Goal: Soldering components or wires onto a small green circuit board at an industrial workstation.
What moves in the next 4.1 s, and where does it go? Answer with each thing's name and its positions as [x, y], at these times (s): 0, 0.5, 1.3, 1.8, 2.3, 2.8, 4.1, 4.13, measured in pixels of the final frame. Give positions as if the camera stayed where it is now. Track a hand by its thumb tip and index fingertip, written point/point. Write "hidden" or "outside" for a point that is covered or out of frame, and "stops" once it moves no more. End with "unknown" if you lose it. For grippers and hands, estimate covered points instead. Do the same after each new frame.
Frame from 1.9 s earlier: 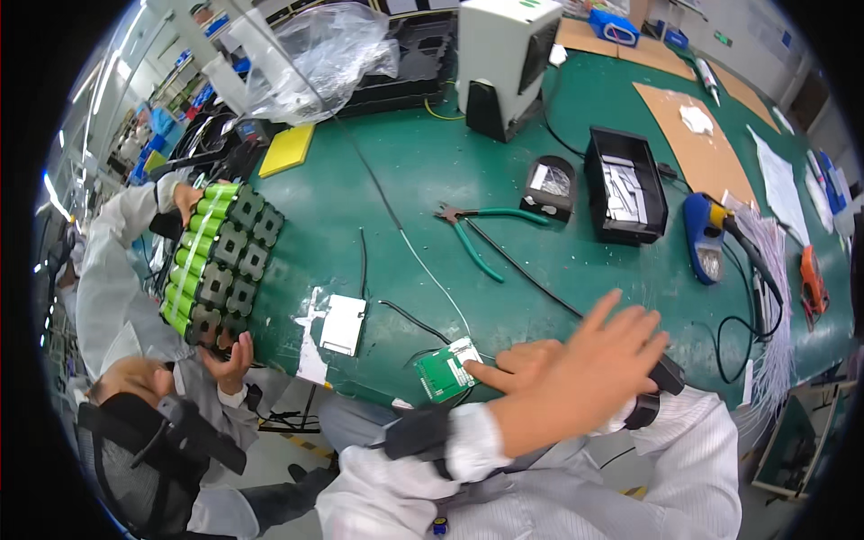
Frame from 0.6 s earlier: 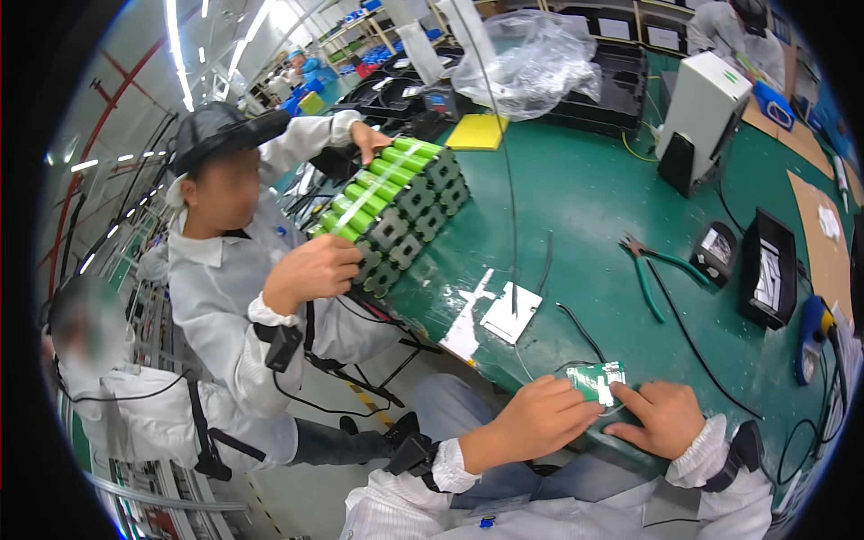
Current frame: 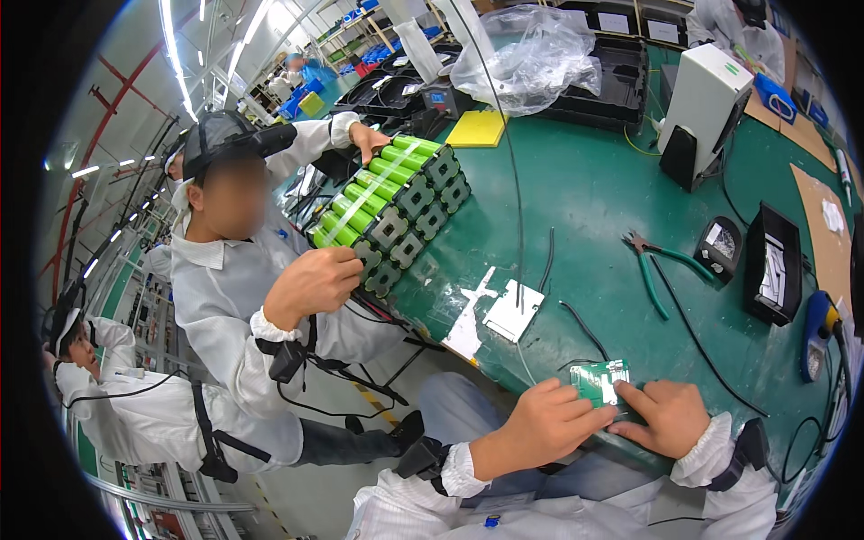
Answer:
soldering iron with dark grey handle: [840, 344] [840, 344] [840, 344] [840, 344] [840, 344] [847, 352] [679, 458] [673, 466]
thin silver solder wire: [527, 367] [511, 356] [521, 358] [519, 351] [518, 350] [518, 350] [526, 343] [526, 344]
left hand: [595, 417]/[610, 406] [573, 404]/[579, 398] [589, 409]/[598, 388] [583, 402]/[595, 386] [582, 405]/[584, 397] [586, 401]/[596, 378] [586, 411]/[605, 387] [585, 411]/[605, 388]
right hand: [613, 433]/[622, 389] [605, 430]/[612, 383] [606, 433]/[612, 387] [510, 506]/[495, 487] [799, 377]/[808, 354] [845, 337]/[845, 334] [661, 463]/[676, 440] [658, 468]/[670, 447]

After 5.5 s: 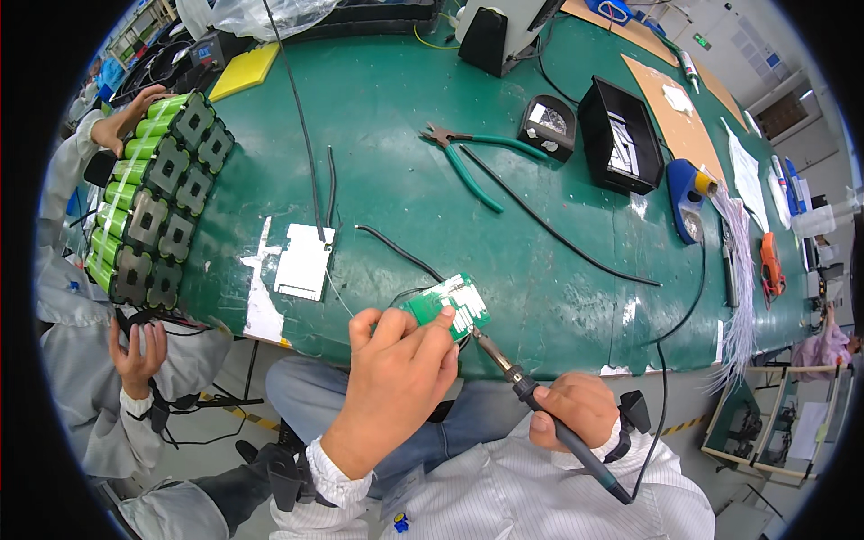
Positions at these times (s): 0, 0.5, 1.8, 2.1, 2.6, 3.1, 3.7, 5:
soldering iron with dark grey handle: [547, 412] [543, 417] [543, 431] [542, 429] [544, 427] [543, 421] [535, 419] [535, 418]
thin silver solder wire: [339, 297] [344, 291] [349, 288] [350, 280] [343, 310] [343, 298] [342, 290] [334, 297]
left hand: [446, 350]/[451, 319] [450, 346]/[455, 317] [452, 342]/[455, 318] [456, 335]/[455, 312] [456, 340]/[456, 317] [439, 354]/[452, 324] [443, 345]/[451, 327] [433, 351]/[448, 321]
right hand: [525, 410]/[533, 393] [530, 408]/[537, 395] [518, 406]/[524, 394] [516, 400]/[524, 386] [513, 405]/[522, 390] [509, 411]/[522, 399] stops

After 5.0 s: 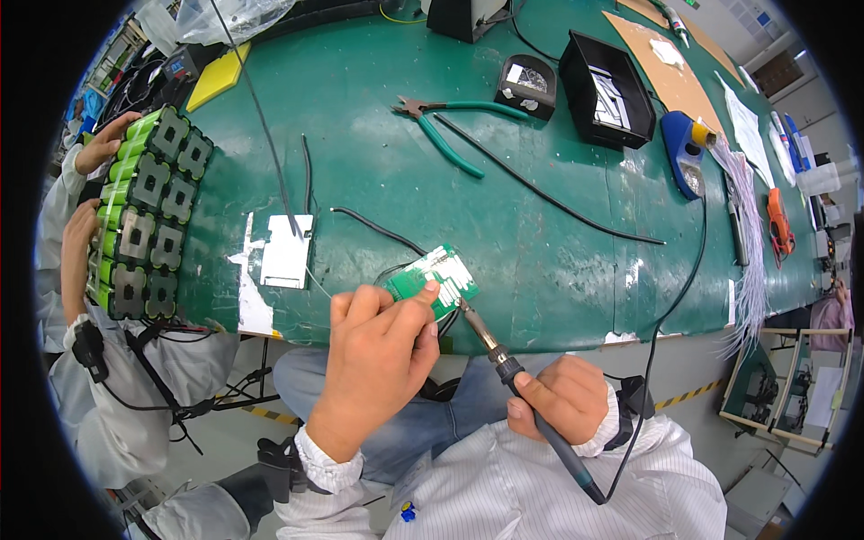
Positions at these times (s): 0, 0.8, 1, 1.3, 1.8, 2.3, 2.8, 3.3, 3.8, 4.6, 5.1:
soldering iron with dark grey handle: [527, 396] [552, 380] [561, 367] [577, 358] [611, 250] [569, 216] [560, 255] [559, 242] [555, 219] [541, 187] [550, 213]
thin silver solder wire: [319, 283] [321, 276] [318, 266] [327, 245] [316, 282] [319, 288] [326, 296] [327, 297] [323, 293] [324, 285] [323, 282]
left hand: [424, 329]/[435, 296] [419, 329]/[432, 299] [411, 323]/[426, 296] [403, 316]/[417, 296] [417, 329]/[419, 322] [424, 336]/[423, 330] [437, 324]/[430, 324] [436, 319]/[432, 320] [425, 301]/[421, 303] [427, 293]/[423, 293] [429, 289]/[423, 288]
right hand: [505, 393]/[516, 378] [534, 376]/[543, 361] [541, 368]/[551, 349] [555, 356]/[566, 335] [595, 252]/[577, 249] [543, 224]/[534, 226] [543, 264]/[533, 245] [540, 240]/[527, 236] [537, 213]/[522, 216] [518, 186]/[502, 199] [531, 223]/[510, 217]

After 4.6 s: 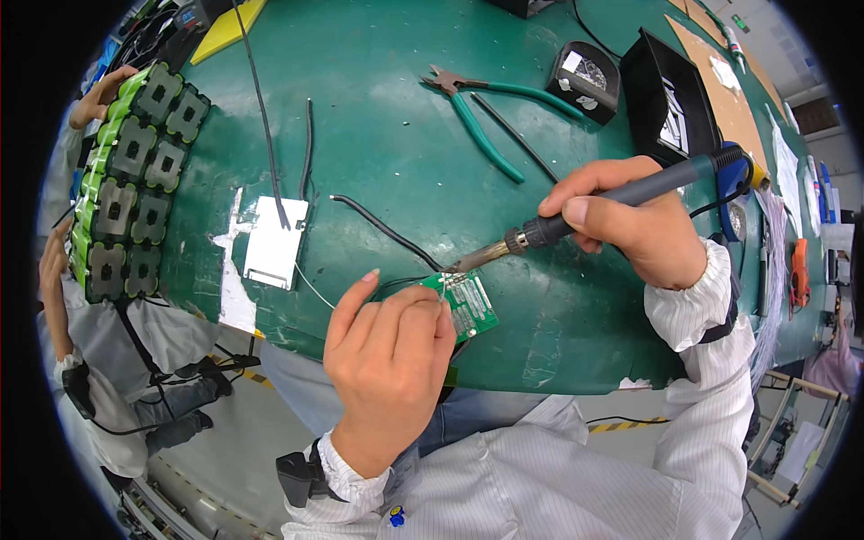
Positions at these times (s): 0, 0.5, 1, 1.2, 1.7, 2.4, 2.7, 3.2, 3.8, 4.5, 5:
soldering iron with dark grey handle: [591, 212] [598, 248] [599, 249] [603, 261] [604, 255] [598, 275] [602, 269] [600, 266] [599, 302] [592, 322] [612, 298]
thin silver solder wire: [315, 289] [314, 285] [312, 284] [313, 284] [312, 279] [311, 273] [320, 304] [305, 312] [309, 287] [310, 280] [319, 277]
left hand: [435, 309]/[431, 312] [438, 306]/[431, 307] [433, 304]/[429, 309] [433, 303]/[429, 309] [435, 300]/[428, 306] [433, 302]/[428, 306] [432, 319]/[428, 316] [419, 339]/[419, 337] [423, 311]/[422, 312] [424, 308]/[423, 311] [429, 314]/[430, 310]
right hand: [566, 207]/[541, 215] [574, 256]/[549, 242] [572, 257]/[549, 243] [575, 271]/[549, 255] [573, 267]/[549, 251] [571, 286]/[549, 273] [568, 283]/[545, 270] [566, 277]/[546, 263] [562, 302]/[556, 285] [561, 317]/[554, 299] [574, 287]/[575, 273]

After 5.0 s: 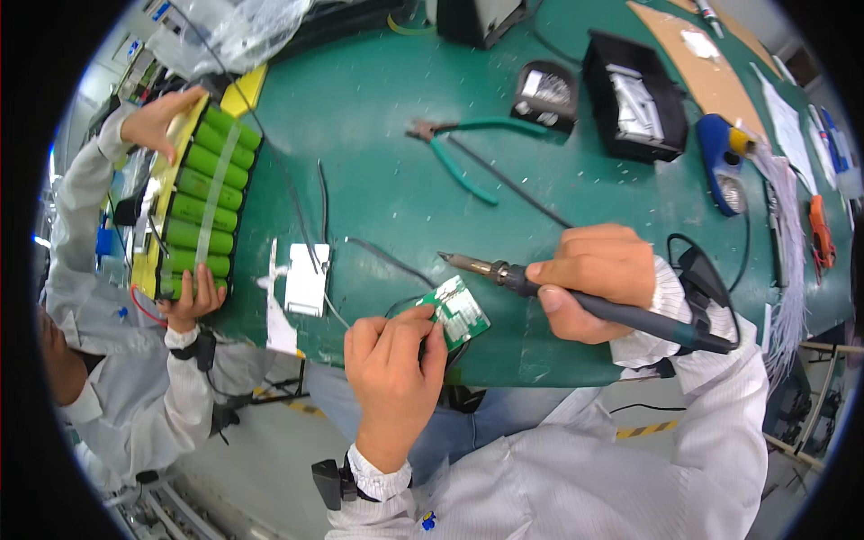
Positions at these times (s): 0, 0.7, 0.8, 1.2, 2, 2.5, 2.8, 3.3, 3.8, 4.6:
small green circuit board with black leads: [451, 313] [438, 314] [436, 315] [441, 313] [439, 317] [455, 303] [456, 300] [456, 300] [463, 287] [470, 280]
soldering iron with dark grey handle: [574, 296] [665, 266] [646, 256] [574, 218] [497, 276] [512, 246] [521, 262] [511, 290] [525, 285] [594, 252]
thin silver solder wire: [336, 312] [332, 313] [333, 315] [339, 312] [337, 303] [347, 294] [349, 297] [356, 295] [368, 291] [371, 292]
left hand: [430, 333]/[428, 329] [428, 336]/[423, 327] [427, 340]/[423, 334] [422, 344]/[425, 332] [427, 351]/[422, 345] [445, 347]/[443, 337] [449, 332]/[453, 310] [450, 335]/[451, 321] [458, 329]/[458, 323] [471, 315]/[473, 299]
right hand: [538, 292]/[533, 280] [638, 251]/[650, 222] [613, 248]/[625, 218] [543, 193]/[545, 153] [484, 324]/[480, 297] [495, 279]/[497, 259] [492, 305]/[498, 269] [479, 349]/[488, 295] [495, 332]/[500, 288] [594, 289]/[586, 272]

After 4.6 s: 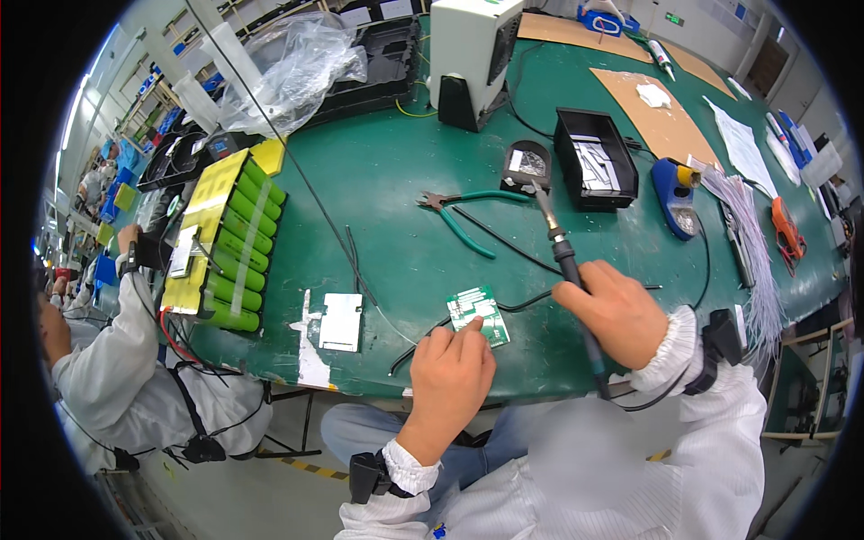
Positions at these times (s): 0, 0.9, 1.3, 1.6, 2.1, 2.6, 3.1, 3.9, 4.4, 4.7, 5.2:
small green circuit board with black leads: [478, 317] [480, 315] [477, 320] [479, 322] [461, 325] [470, 330] stops
soldering iron with dark grey handle: [574, 283] [570, 295] [574, 274] [573, 281] [541, 296] [563, 321] [576, 351] [567, 354] stops
thin silver solder wire: [397, 329] [410, 322] [402, 324] [405, 329] [373, 331] [385, 329] [393, 317] stops
left hand: [480, 346]/[482, 332] [489, 340]/[484, 327] [486, 345]/[483, 324] [488, 348]/[482, 329] [460, 359]/[462, 347] [467, 361]/[467, 352] [470, 347]/[470, 342] stops
right hand: [577, 313]/[569, 299] [553, 296]/[546, 270] [560, 282]/[551, 278] [560, 288]/[554, 288] [542, 319]/[519, 289] [540, 340]/[539, 299] [552, 352]/[548, 334] stops

